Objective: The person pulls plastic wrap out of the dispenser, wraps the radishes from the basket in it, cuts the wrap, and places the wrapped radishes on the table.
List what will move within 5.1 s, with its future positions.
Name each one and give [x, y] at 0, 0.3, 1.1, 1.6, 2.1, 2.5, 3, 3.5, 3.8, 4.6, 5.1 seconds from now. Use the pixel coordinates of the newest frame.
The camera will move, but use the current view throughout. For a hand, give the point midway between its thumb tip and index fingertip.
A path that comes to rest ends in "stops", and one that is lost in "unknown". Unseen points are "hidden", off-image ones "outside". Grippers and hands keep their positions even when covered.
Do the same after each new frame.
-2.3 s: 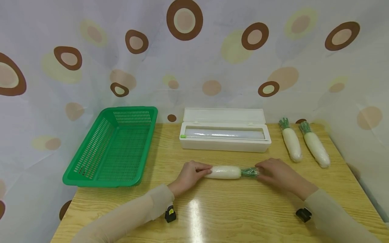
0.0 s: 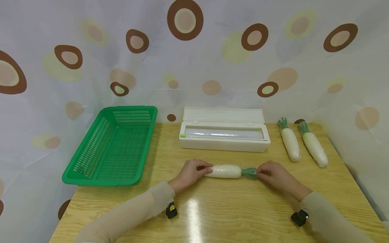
plastic-wrapped white radish: [228, 171] [228, 172] [226, 167] [225, 169] [235, 180] [236, 181] [234, 180] [229, 181] [228, 181] [262, 152] [284, 133]
left hand: [217, 165] [217, 167] [213, 162] [212, 163] [211, 161] [209, 159] [207, 158] stops
right hand: [258, 172] [258, 172] [230, 163] [229, 167] [238, 175] [239, 176] [235, 174] [232, 178] [231, 178] [263, 151] [284, 136]

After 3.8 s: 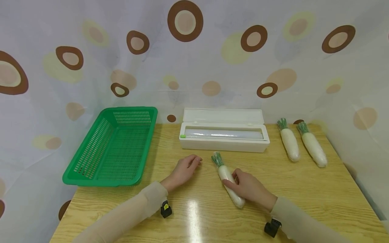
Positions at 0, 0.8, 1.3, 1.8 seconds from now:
plastic-wrapped white radish: [227, 181] [261, 152] [283, 133] hidden
right hand: [230, 179] [263, 152] [283, 136] unknown

